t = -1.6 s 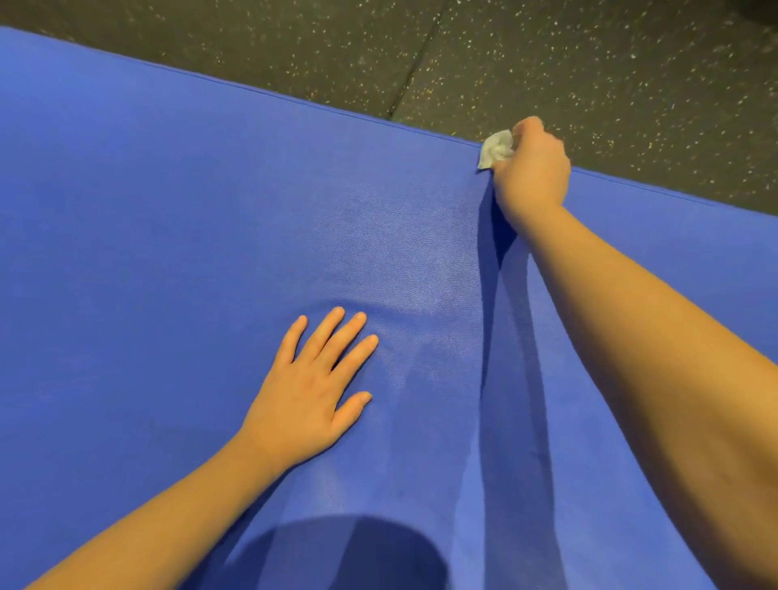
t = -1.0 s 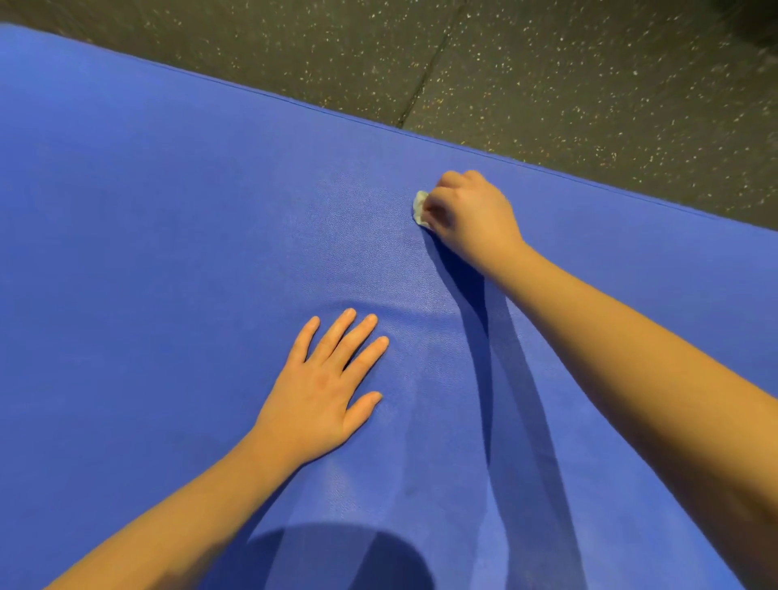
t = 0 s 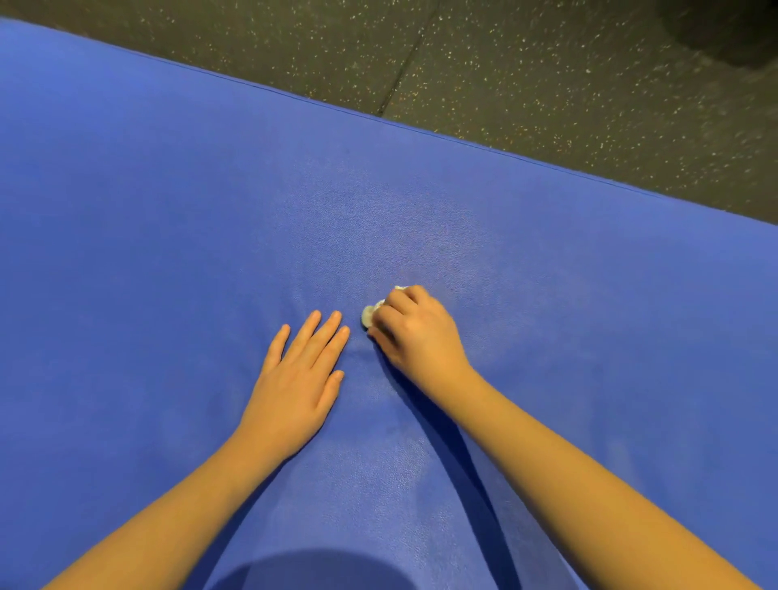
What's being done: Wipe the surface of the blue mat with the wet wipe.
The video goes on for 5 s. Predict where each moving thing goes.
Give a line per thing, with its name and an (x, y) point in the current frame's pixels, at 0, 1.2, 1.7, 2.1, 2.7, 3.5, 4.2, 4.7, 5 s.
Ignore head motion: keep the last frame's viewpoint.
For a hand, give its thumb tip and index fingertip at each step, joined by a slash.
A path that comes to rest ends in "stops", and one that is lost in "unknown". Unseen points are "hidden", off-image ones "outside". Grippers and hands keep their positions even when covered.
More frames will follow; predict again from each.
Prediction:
crumpled white wet wipe: (372, 313) (358, 481) (343, 527) outside outside outside outside (368, 587) (397, 527)
blue gym mat: (468, 335) (468, 335) (468, 335) (468, 335) (478, 327) (560, 405) (556, 417) stops
left hand: (337, 369)/(338, 332) (303, 494)/(305, 418) (266, 562)/(290, 455) outside/(249, 537) outside/(236, 533) outside outside/(329, 492) outside/(328, 497) outside/(329, 500)
right hand: (372, 320)/(385, 327) (365, 481)/(366, 471) (350, 531)/(350, 536) outside outside outside outside (371, 580)/(389, 588) (402, 520)/(407, 543)

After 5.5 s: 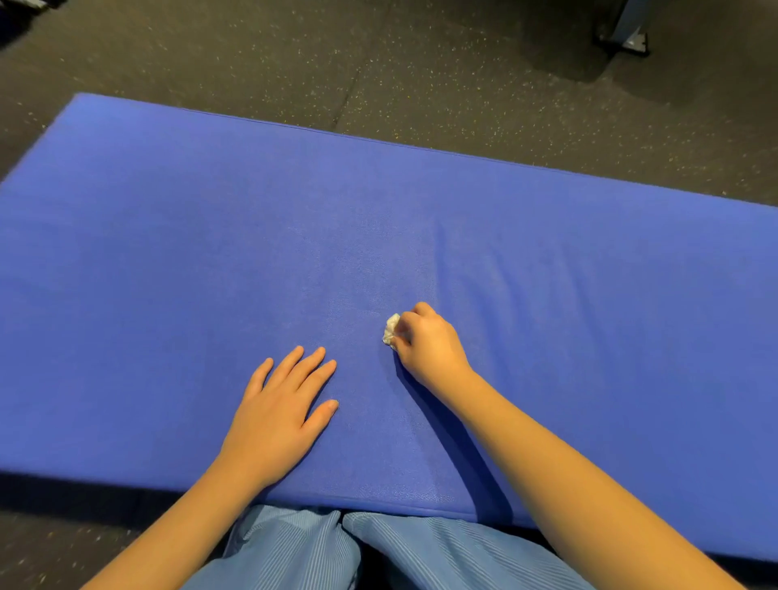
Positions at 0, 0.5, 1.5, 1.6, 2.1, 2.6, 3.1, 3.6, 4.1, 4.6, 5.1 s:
crumpled white wet wipe: (391, 328) (390, 336) (398, 311) (414, 283) (423, 239) (427, 186) (415, 160) (384, 141) (332, 141) (358, 150) (336, 210)
left hand: (332, 399)/(328, 369) (343, 387)/(336, 360) (348, 344)/(338, 333) (348, 343)/(340, 330) (341, 302)/(333, 283) (340, 279)/(332, 269) (337, 275)/(331, 265) (317, 252)/(308, 241) (316, 262)/(309, 242) (308, 272)/(300, 256) (303, 280)/(298, 260)
right hand: (400, 332)/(397, 335) (402, 347)/(388, 346) (419, 327)/(402, 310) (432, 301)/(422, 292) (430, 251)/(420, 248) (396, 211)/(413, 190) (381, 190)/(399, 168) (358, 172)/(373, 150) (320, 176)/(324, 147) (333, 177)/(343, 154) (330, 244)/(325, 224)

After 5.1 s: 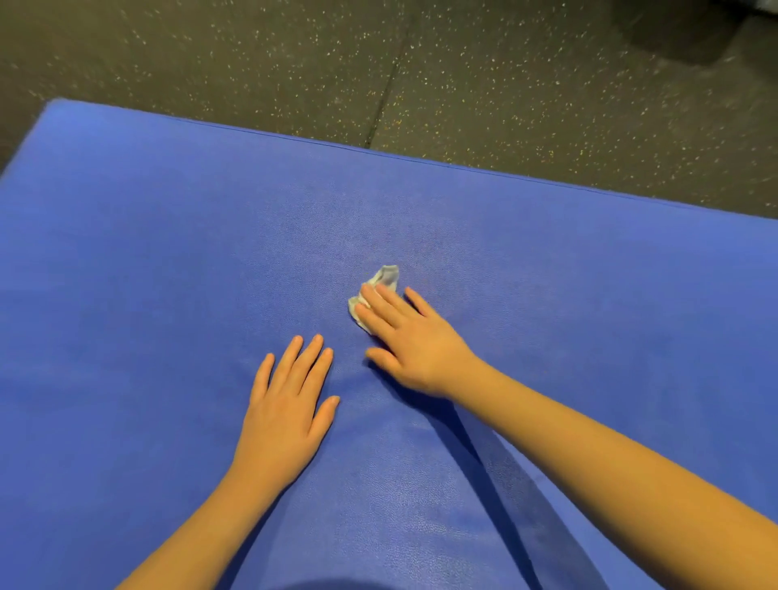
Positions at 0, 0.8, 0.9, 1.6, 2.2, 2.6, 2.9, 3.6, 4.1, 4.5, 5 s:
crumpled white wet wipe: (374, 291) (380, 444) (409, 419) (342, 584) outside outside outside outside outside (451, 496) (418, 524)
blue gym mat: (511, 347) (511, 347) (511, 347) (511, 347) (499, 365) (525, 354) (588, 372) (569, 414) stops
left hand: (333, 395)/(325, 354) (315, 487)/(310, 418) (310, 503)/(308, 428) outside/(275, 523) outside outside outside outside/(330, 585) outside/(328, 582) outside/(331, 586) (341, 579)/(334, 481)
right hand: (369, 348)/(359, 303) (379, 515)/(358, 447) (400, 488)/(382, 415) outside/(316, 576) outside outside outside outside outside (402, 560)/(413, 493) outside/(391, 513)

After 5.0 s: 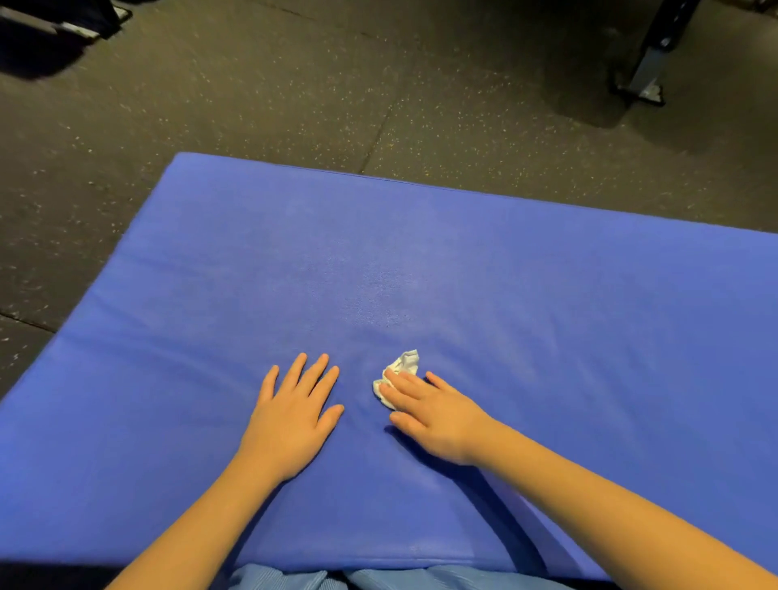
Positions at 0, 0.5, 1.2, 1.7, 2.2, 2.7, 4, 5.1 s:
crumpled white wet wipe: (397, 373) (436, 321) (430, 342) (408, 308) (430, 262) (460, 218) (360, 198) (366, 305)
left hand: (343, 403)/(336, 364) (337, 398)/(323, 387) (349, 360)/(339, 330) (346, 359)/(330, 348) (343, 330)/(334, 318) (342, 335)/(336, 321) (320, 317)/(316, 307) (316, 353)/(308, 336)
right hand: (391, 409)/(378, 379) (418, 351)/(414, 327) (407, 376)/(404, 346) (400, 344)/(390, 315) (415, 294)/(414, 267) (434, 232)/(447, 214) (344, 229)/(347, 202) (378, 323)/(378, 323)

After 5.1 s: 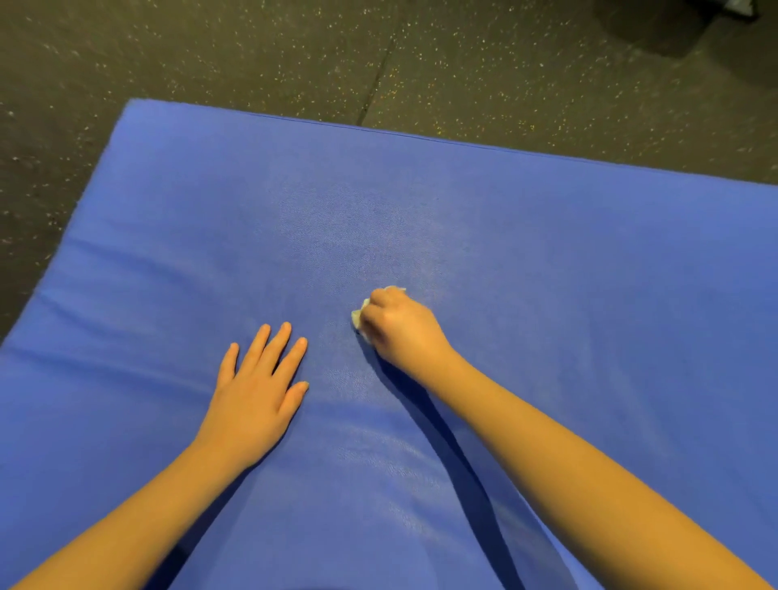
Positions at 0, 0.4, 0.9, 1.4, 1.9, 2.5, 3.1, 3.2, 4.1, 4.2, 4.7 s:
crumpled white wet wipe: (362, 315) (399, 349) (383, 418) (341, 512) (333, 489) (228, 569) (193, 535) (182, 535) (389, 544) (379, 537) (357, 491)
blue gym mat: (498, 341) (498, 341) (498, 341) (498, 341) (498, 341) (498, 341) (498, 341) (424, 343) (530, 353) (530, 364) (509, 365)
left hand: (301, 381)/(293, 352) (303, 409)/(299, 360) (298, 424)/(295, 375) (295, 437)/(293, 386) (229, 497)/(260, 418) (185, 504)/(216, 433) (22, 459)/outside (17, 458)/outside (211, 470)/(157, 423) (209, 465)/(157, 422) (256, 477)/(247, 394)
right hand: (377, 335)/(377, 339) (399, 352)/(398, 355) (392, 415)/(389, 421) (337, 509)/(343, 515) (328, 477)/(343, 489) (228, 554)/(217, 546) (181, 545)/(198, 533) outside/(187, 545) (379, 575)/(366, 544) (371, 555)/(364, 551) (344, 506)/(361, 517)

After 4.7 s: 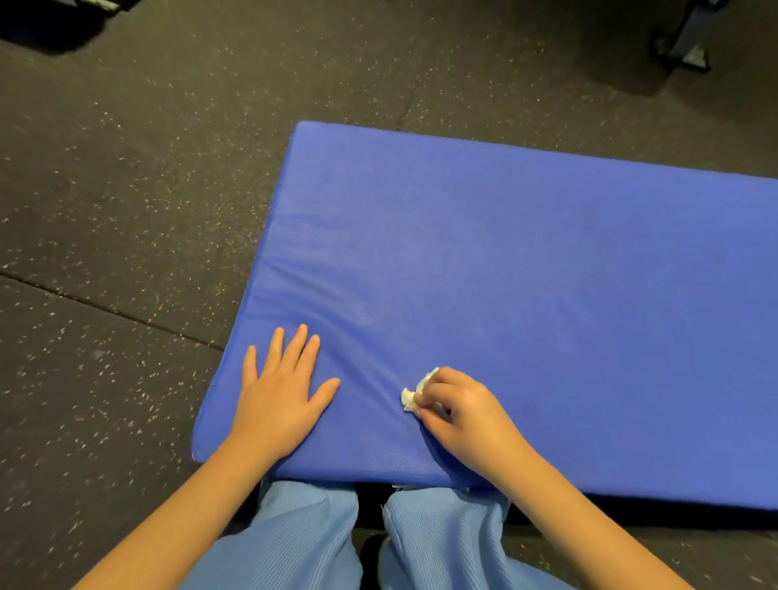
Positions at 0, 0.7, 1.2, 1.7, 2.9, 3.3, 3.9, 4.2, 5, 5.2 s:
crumpled white wet wipe: (415, 394) (442, 312) (428, 305) (412, 299) (414, 238) (434, 209) (427, 165) (456, 144) (382, 150) (414, 153)
left hand: (334, 380)/(316, 331) (358, 355)/(353, 313) (350, 366)/(339, 345) (375, 328)/(364, 292) (364, 299)/(355, 276) (357, 246)/(344, 225) (353, 247)/(343, 224) (351, 248)/(344, 226) (335, 241)/(334, 221) (314, 234)/(301, 212)
right hand: (406, 403)/(418, 418) (445, 308)/(456, 327) (433, 311)/(441, 320) (419, 313)/(429, 316) (394, 276)/(399, 254) (408, 241)/(421, 217) (395, 194)/(415, 169) (413, 158)/(438, 146) (359, 181)/(366, 157) (380, 178)/(395, 154)

